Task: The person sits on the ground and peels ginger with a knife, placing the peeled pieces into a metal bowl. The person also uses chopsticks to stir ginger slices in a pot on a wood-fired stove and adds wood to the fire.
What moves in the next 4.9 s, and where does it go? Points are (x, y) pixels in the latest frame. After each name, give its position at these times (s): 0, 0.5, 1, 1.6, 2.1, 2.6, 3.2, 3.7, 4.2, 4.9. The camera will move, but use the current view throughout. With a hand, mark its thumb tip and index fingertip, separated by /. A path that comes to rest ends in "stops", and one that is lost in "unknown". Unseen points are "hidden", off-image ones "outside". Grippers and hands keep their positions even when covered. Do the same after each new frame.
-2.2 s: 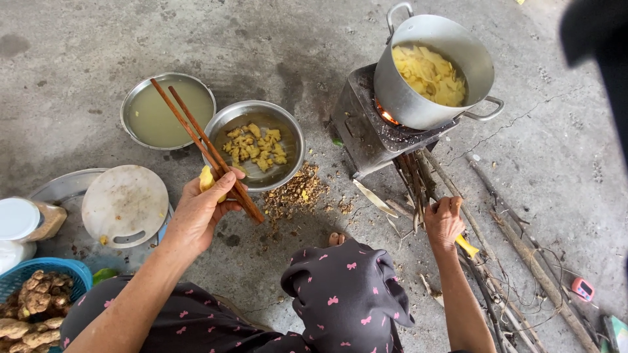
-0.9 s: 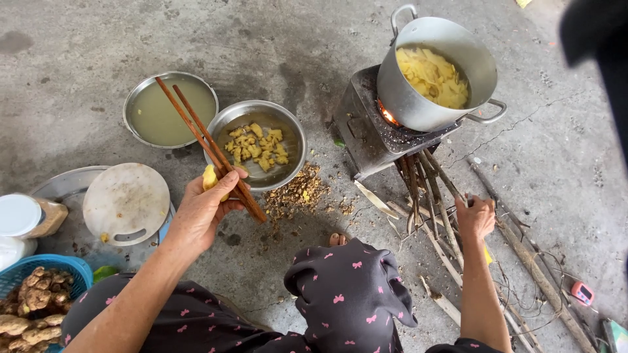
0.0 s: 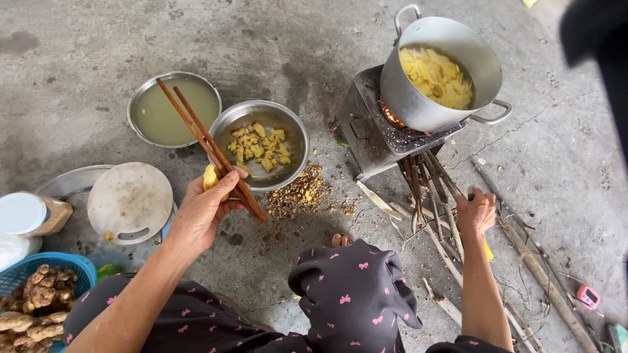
pair of wooden chopsticks: (213, 151) (198, 147) (164, 147) (165, 140) (174, 144) (181, 144) (185, 143) (208, 139) (215, 141) (231, 144)
yellow-handled knife: (486, 245) (470, 227) (435, 185) (472, 217) (473, 262) (466, 251) (456, 232) (475, 243) (485, 243) (482, 239)
small elongated peeled ginger piece: (211, 178) (199, 176) (171, 180) (171, 175) (176, 177) (184, 177) (187, 175) (206, 170) (208, 170) (218, 171)
left hand: (234, 172)/(244, 174) (224, 167)/(234, 169) (198, 170)/(208, 171) (197, 167)/(208, 167) (201, 168)/(210, 168) (209, 166)/(219, 165) (212, 165)/(221, 165) (231, 163)/(239, 163) (231, 164)/(240, 163) (242, 169)/(249, 167)
right hand: (459, 197)/(469, 194) (415, 209)/(416, 197) (452, 117)/(407, 131) (448, 162)/(445, 184) (436, 213)/(440, 214) (434, 215)/(439, 219) (428, 199)/(432, 202) (446, 200)/(452, 204) (449, 200)/(455, 200) (442, 201)/(452, 202)

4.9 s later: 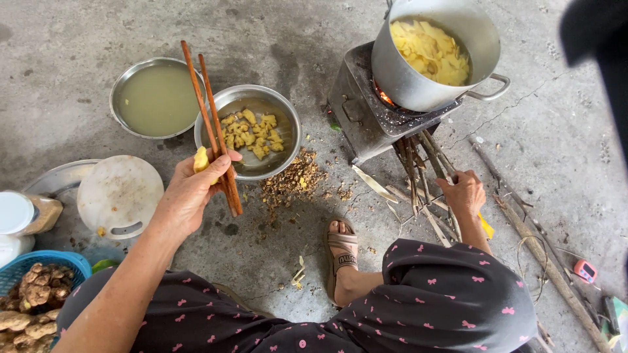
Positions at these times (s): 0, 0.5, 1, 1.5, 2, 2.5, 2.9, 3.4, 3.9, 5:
pair of wooden chopsticks: (214, 131) (226, 143) (268, 176) (421, 70) (472, 41) (464, 48) (496, 58) (515, 60) (290, 136) (42, 207)
yellow-handled knife: (480, 219) (444, 215) (362, 207) (474, 133) (510, 108) (505, 116) (531, 133) (577, 59) (396, 152) hidden
small elongated peeled ginger piece: (202, 161) (216, 161) (267, 200) (247, 200) (235, 190) (237, 193) (240, 193) (240, 193) (240, 199) (44, 261)
left hand: (227, 157)/(235, 155) (239, 164)/(245, 171) (293, 196)/(307, 198) (270, 194)/(293, 187) (258, 181)/(271, 179) (260, 187)/(272, 185) (264, 189)/(275, 186) (264, 189)/(276, 187) (261, 186)/(283, 179) (90, 231)/(86, 203)
right hand: (439, 182)/(449, 183) (406, 165)/(402, 150) (294, 235)/(259, 250) (452, 81)/(437, 84) (489, 38)/(483, 37) (484, 38)/(479, 40) (517, 47)/(514, 47) (544, 48)/(532, 52) (338, 167)/(327, 162) (402, 234)/(357, 245)

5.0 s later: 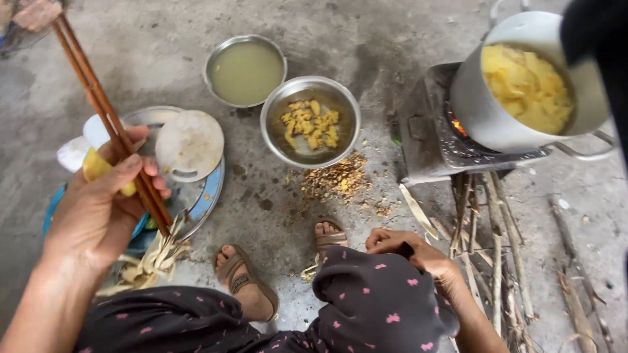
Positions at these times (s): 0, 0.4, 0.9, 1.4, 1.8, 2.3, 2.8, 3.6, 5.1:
pair of wooden chopsticks: (113, 127) (157, 171) (178, 188) (167, 184) stops
yellow-handled knife: hidden hidden (363, 258) (330, 222) (307, 206) (306, 202) (309, 204) (316, 203) (309, 210)
small elongated peeled ginger piece: (102, 170) (151, 180) (184, 195) (240, 159) (272, 162) (285, 158) (281, 155) (295, 171) (283, 173)
left hand: (141, 158)/(146, 135) (177, 188)/(172, 177) (187, 197)/(175, 191) (236, 149)/(246, 148) (263, 154)/(287, 146) (277, 159)/(296, 146) (276, 154)/(294, 138) (283, 168)/(301, 159) (276, 166)/(283, 169)
right hand: (414, 261)/(367, 256) (379, 223)/(358, 230) (351, 226)/(339, 244) (322, 206)/(314, 194) (294, 189)/(299, 157) (296, 189)/(301, 163) (300, 190)/(305, 164) (312, 185)/(309, 170) (298, 194)/(301, 177)

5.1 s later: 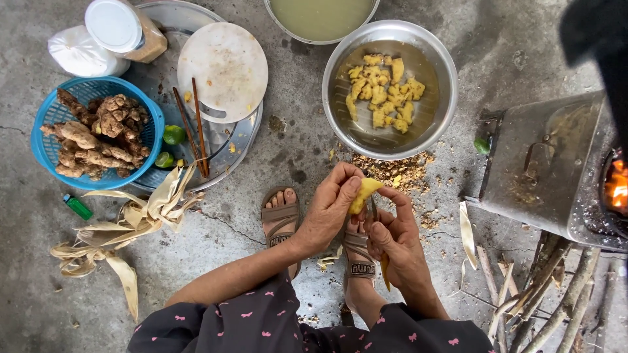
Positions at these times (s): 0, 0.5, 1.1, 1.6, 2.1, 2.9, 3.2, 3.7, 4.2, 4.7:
yellow-handled knife: (382, 247) (383, 251) (375, 245) (369, 241) (370, 244) (372, 240) (371, 240) (369, 241) (370, 241) (373, 236)
small elongated peeled ginger piece: (364, 191) (363, 191) (345, 177) (353, 178) (357, 185) (352, 177) (354, 179) (356, 180) (359, 184) (347, 159)
left hand: (359, 180)/(364, 184) (353, 177)/(367, 182) (338, 163)/(347, 165) (347, 166)/(356, 162) (358, 170)/(366, 163) (344, 166)/(355, 161) (348, 167)/(358, 161) (350, 169)/(360, 163) (358, 172)/(366, 166) (336, 155)/(331, 151)
right hand: (375, 224)/(379, 193) (386, 221)/(381, 193) (372, 210)/(364, 189) (367, 210)/(366, 185) (369, 211)/(368, 189) (371, 208)/(367, 185) (367, 210)/(366, 186) (366, 210)/(363, 188) (367, 208)/(367, 184) (372, 206)/(371, 180)

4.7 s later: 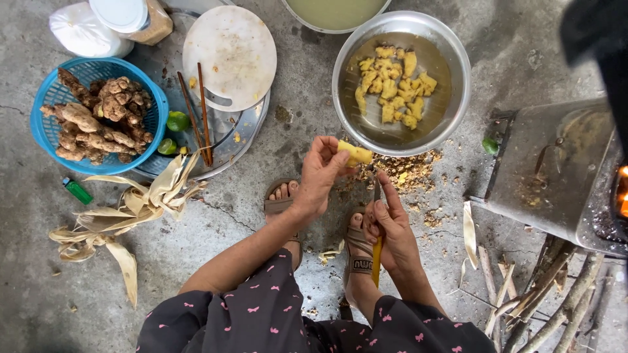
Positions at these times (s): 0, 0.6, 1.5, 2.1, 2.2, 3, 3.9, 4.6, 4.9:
yellow-handled knife: (378, 233) (378, 230) (386, 234) (375, 234) (374, 232) (376, 232) (383, 232) (386, 229) (393, 229)
small elongated peeled ginger piece: (355, 154) (363, 163) (365, 155) (369, 168) (371, 170) (374, 171) (369, 170) (361, 178) (356, 128)
left hand: (345, 150)/(339, 145) (359, 167)/(357, 158) (363, 167)/(358, 155) (365, 179)/(363, 163) (367, 179)/(367, 165) (368, 185)/(370, 176) (364, 178)/(363, 163) (353, 184)/(355, 173) (353, 135)/(354, 125)
right hand: (379, 203)/(379, 176) (376, 202)/(373, 178) (385, 208)/(391, 172) (372, 209)/(395, 163) (370, 209)/(396, 163) (377, 206)/(390, 168) (389, 203)/(389, 175) (394, 196)/(394, 173) (402, 197)/(404, 179)

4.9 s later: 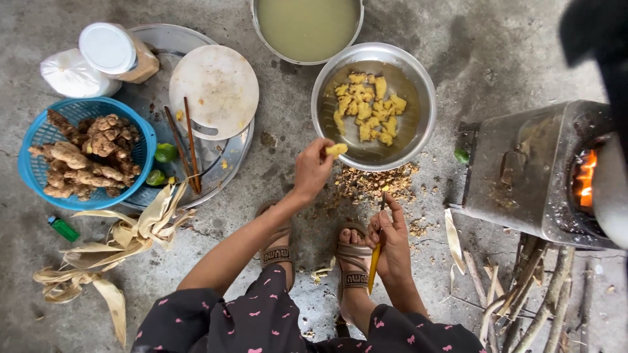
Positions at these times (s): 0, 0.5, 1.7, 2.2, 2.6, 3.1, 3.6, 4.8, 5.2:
yellow-handled knife: (378, 243) (382, 242) (403, 238) (405, 173) (406, 191) (461, 245) outside outside outside
knobby peeled ginger chunk: hidden hidden hidden (361, 118) (362, 97) (422, 98) (477, 285) (456, 301) (456, 294)
left hand: (334, 157)/(334, 148) (356, 138)/(367, 129) (355, 143)/(357, 133) (364, 123)/(361, 106) (360, 103)/(363, 89) (423, 100)/(424, 77) (480, 331)/(527, 220) (450, 320)/(498, 237) (456, 305)/(503, 242)
right hand: (383, 212)/(384, 195) (388, 210)/(383, 195) (364, 221)/(368, 215) (365, 160)/(377, 162) (376, 165)/(381, 160) (423, 214)/(419, 183) outside outside/(477, 244) (459, 345)/(477, 243)

